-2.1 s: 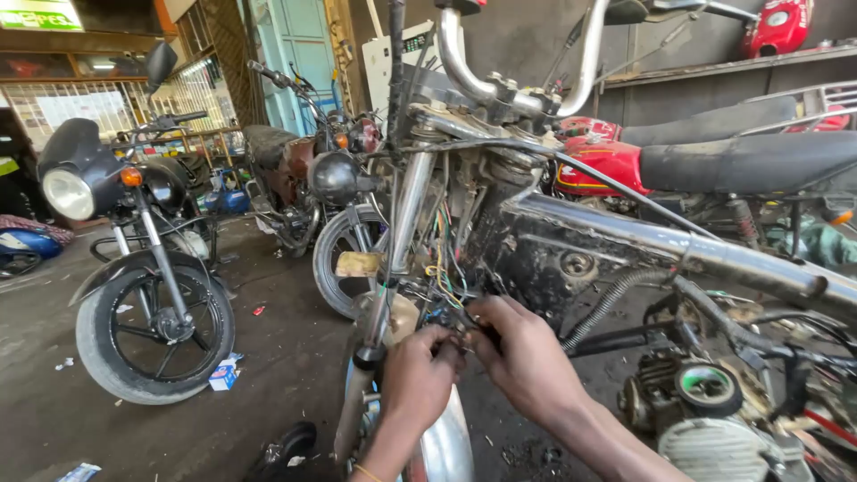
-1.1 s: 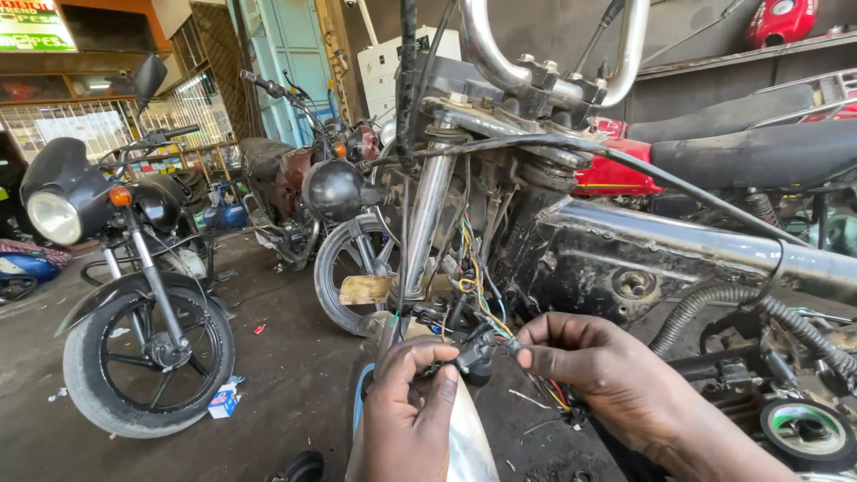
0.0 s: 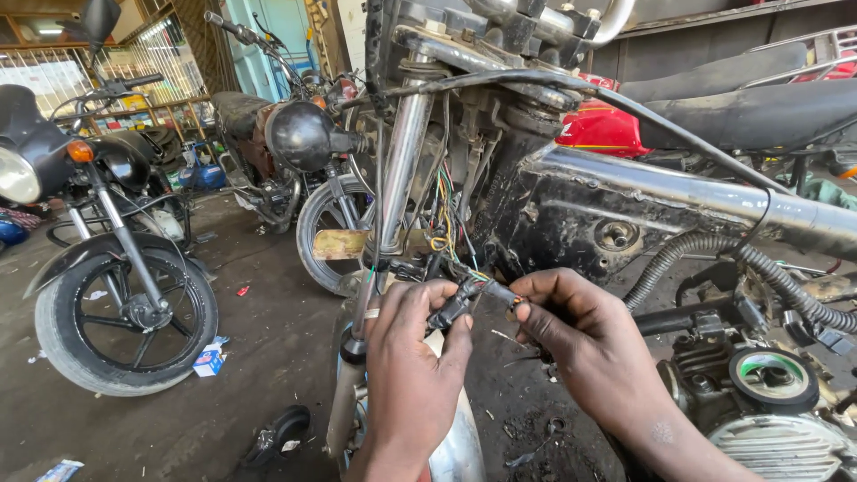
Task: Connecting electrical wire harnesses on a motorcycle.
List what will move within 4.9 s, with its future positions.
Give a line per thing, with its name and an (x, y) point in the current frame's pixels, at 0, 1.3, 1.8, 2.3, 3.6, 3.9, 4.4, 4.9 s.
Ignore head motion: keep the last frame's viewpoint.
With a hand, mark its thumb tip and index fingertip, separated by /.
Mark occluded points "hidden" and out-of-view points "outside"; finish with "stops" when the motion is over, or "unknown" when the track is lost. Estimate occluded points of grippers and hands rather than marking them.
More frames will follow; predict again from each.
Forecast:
wire harness with black connector: (462, 299) (459, 282) (452, 288) (449, 295) (429, 287) (436, 292) (439, 304) (432, 296)
left hand: (461, 322)/(455, 292) (457, 258)/(428, 261) (414, 280)/(399, 264) (395, 279)/(432, 285) (405, 284)/(420, 281) (424, 293)/(430, 277) (423, 289)/(417, 293) (425, 324)/(434, 287)
right hand: (517, 310)/(510, 300) (501, 327)/(504, 290) (509, 303)/(510, 302) (505, 307)/(508, 316) (446, 273)/(426, 274) (444, 307)/(448, 291) (443, 318)/(433, 290) (442, 297)/(437, 284)

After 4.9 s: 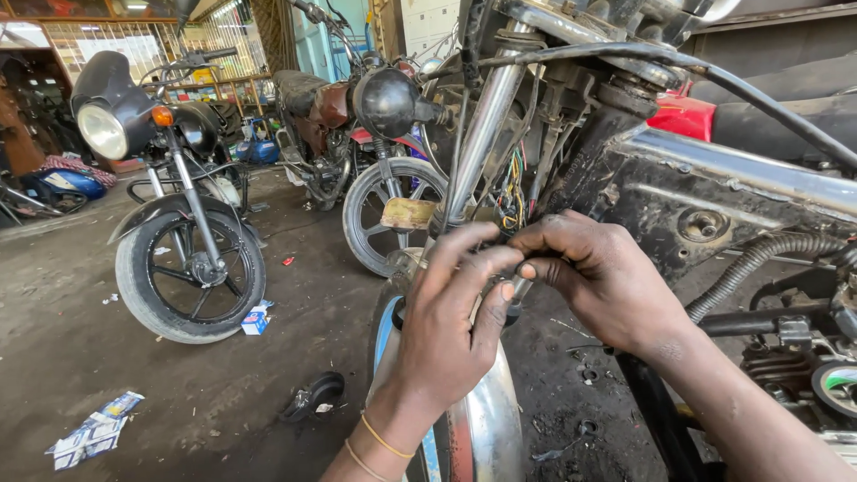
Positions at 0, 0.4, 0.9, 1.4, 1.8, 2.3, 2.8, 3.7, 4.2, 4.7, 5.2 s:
wire harness with black connector: (509, 262) (496, 273) (500, 271) (499, 270) (507, 269) (516, 271) (512, 271) (507, 270) (527, 270) stops
left hand: (506, 285)/(514, 254) (466, 257)/(485, 253) (476, 253)/(487, 249) (473, 252)/(484, 252) (479, 251)/(495, 251) (504, 263)/(506, 261) (502, 261)/(504, 261) (494, 251)/(497, 265) (516, 259)/(513, 265) stops
right hand: (517, 267)/(511, 254) (515, 291)/(507, 265) (512, 278)/(515, 267) (523, 272)/(522, 265) (529, 277)/(535, 281) (537, 276)/(537, 280) (530, 271)/(538, 282) (514, 290)/(526, 272) (542, 278)/(548, 282) (553, 282)/(560, 282) (542, 275)/(551, 278)

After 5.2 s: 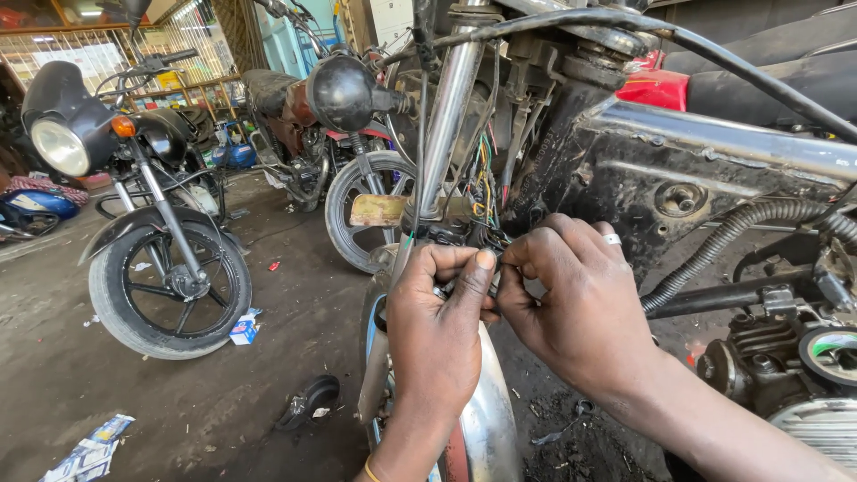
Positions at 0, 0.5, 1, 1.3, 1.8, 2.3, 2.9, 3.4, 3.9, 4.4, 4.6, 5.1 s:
left hand: (486, 255)/(484, 264) (484, 261)/(485, 264) (472, 257)/(476, 263) stops
right hand: (511, 269)/(519, 271) (504, 273)/(522, 272) (521, 273)/(522, 265) (494, 275)/(505, 267) (503, 271)/(503, 264) (536, 259)/(506, 269) (506, 274)/(512, 259) (530, 260)/(501, 273) (513, 268)/(498, 271) (504, 272)/(508, 269) stops

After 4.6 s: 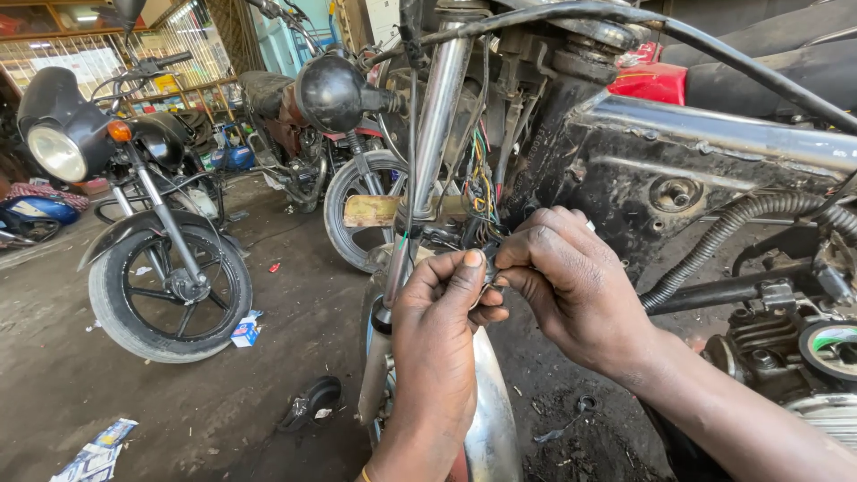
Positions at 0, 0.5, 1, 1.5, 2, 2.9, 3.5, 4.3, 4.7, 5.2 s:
wire harness with black connector: (490, 260) (490, 259) (491, 263) (486, 265) (477, 266) (487, 266) (485, 262) (508, 276) (483, 282) (487, 277)
left hand: (473, 257)/(479, 259) (472, 256)/(476, 259) (470, 259)/(474, 261) (471, 259)/(475, 261) (457, 260)/(457, 266) (467, 260)/(468, 264) (460, 261)/(464, 263) (506, 287)/(505, 279) (475, 295)/(471, 285) (479, 273)/(503, 293)
right hand: (503, 270)/(504, 269) (500, 268)/(506, 266) (505, 268)/(518, 277) (509, 272)/(503, 266) (542, 286)/(529, 289) (511, 276)/(518, 278) (508, 272)/(501, 242) (494, 258)/(516, 251) (502, 268)/(500, 260) (502, 267)/(512, 265)

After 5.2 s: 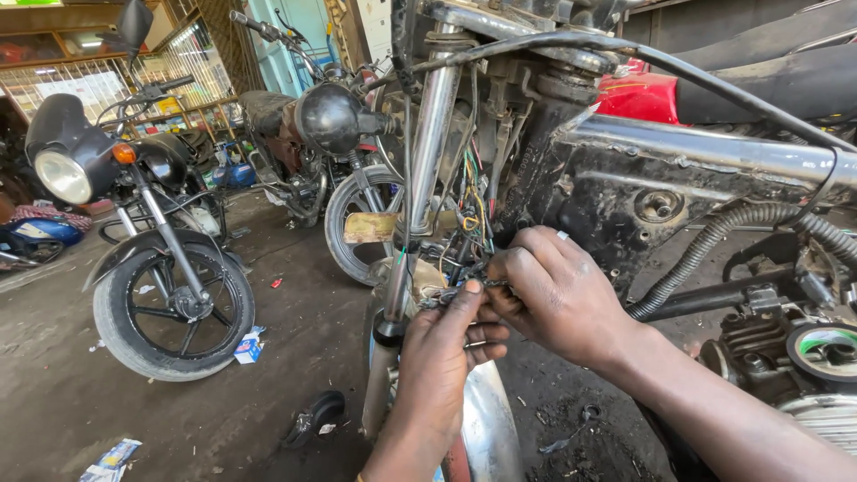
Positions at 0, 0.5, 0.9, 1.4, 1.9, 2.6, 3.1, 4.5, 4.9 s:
wire harness with black connector: (479, 289) (467, 291) (455, 301) (458, 305) (469, 304) (466, 302) (467, 310) (465, 292) (463, 304)
left hand: (472, 285)/(496, 304) (472, 296)/(464, 281) (479, 300)/(445, 259) (487, 305)/(457, 268) (453, 291)/(444, 293) (447, 286)/(449, 302) (450, 293)/(450, 301) (446, 292)/(447, 291) (450, 285)/(445, 300)
right hand: (494, 279)/(503, 276) (483, 292)/(478, 277) (475, 287)/(458, 275) (480, 276)/(477, 283) (521, 321)/(495, 326) (494, 375)/(473, 367) (478, 370)/(465, 358) (486, 309)/(483, 318) (469, 383)/(478, 383)

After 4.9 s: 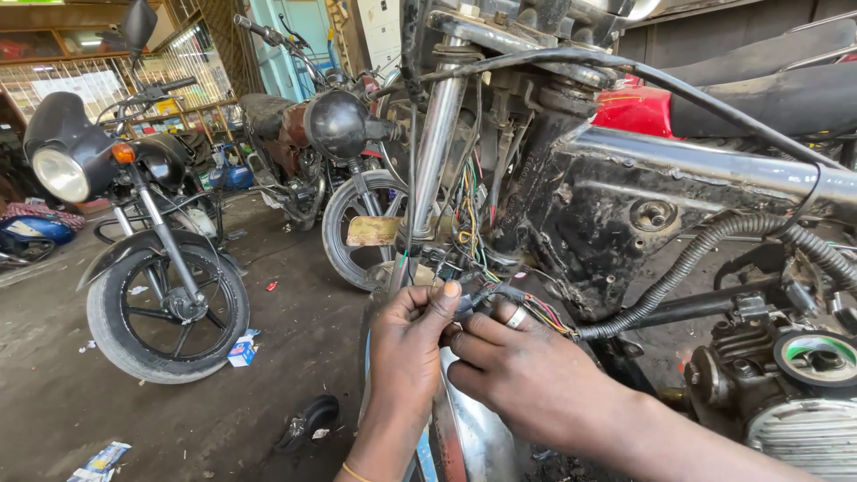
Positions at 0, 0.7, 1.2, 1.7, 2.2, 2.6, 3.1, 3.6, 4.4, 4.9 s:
wire harness with black connector: (466, 305) (470, 310) (458, 291) (458, 309) (465, 304) (467, 316) (467, 299) (468, 313) (479, 317) (481, 304)
thin black rubber strip: hidden hidden hidden (458, 284) (465, 282) (462, 282) (426, 394) (438, 401) (425, 403) (460, 385)
left hand: (454, 287)/(449, 302) (462, 297)/(447, 303) (459, 314)/(428, 286) (478, 317)/(446, 267) (477, 325)/(441, 256) (481, 328)/(451, 260) (451, 294)/(439, 285) (462, 303)/(449, 303) (472, 319)/(461, 328) (472, 308)/(459, 310)
right hand: (472, 383)/(481, 384) (479, 365)/(463, 331) (482, 366)/(501, 377) (477, 294)/(466, 298) (482, 297)/(479, 276) (481, 288)/(483, 269) (514, 363)/(501, 366) (491, 354)/(471, 333) (428, 473)/(420, 459) (451, 478)/(437, 468)

